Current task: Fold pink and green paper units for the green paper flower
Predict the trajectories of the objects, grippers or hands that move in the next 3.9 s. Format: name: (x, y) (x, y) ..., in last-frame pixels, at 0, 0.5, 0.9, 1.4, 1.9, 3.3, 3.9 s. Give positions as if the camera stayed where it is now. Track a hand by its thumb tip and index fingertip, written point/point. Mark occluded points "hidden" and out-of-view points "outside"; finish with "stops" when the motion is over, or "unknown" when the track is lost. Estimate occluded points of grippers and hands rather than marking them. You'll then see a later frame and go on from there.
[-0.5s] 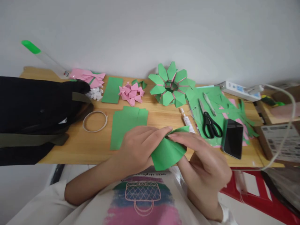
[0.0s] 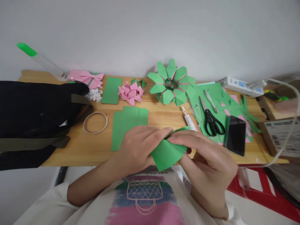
green origami paper: (169, 150) (167, 144) (168, 139) (164, 136) (163, 137) (167, 147) (168, 148)
left hand: (170, 148)/(175, 132) (160, 145)/(171, 135) (154, 144)/(170, 138) (163, 128)/(158, 139) (163, 127)/(161, 139) (165, 135)/(163, 142) (167, 135)/(162, 145)
right hand: (183, 147)/(168, 143) (172, 139)/(169, 131) (171, 135)/(166, 131) (168, 135)/(162, 128) (168, 134)/(163, 132) (171, 142)/(170, 143) (170, 141)/(171, 144)

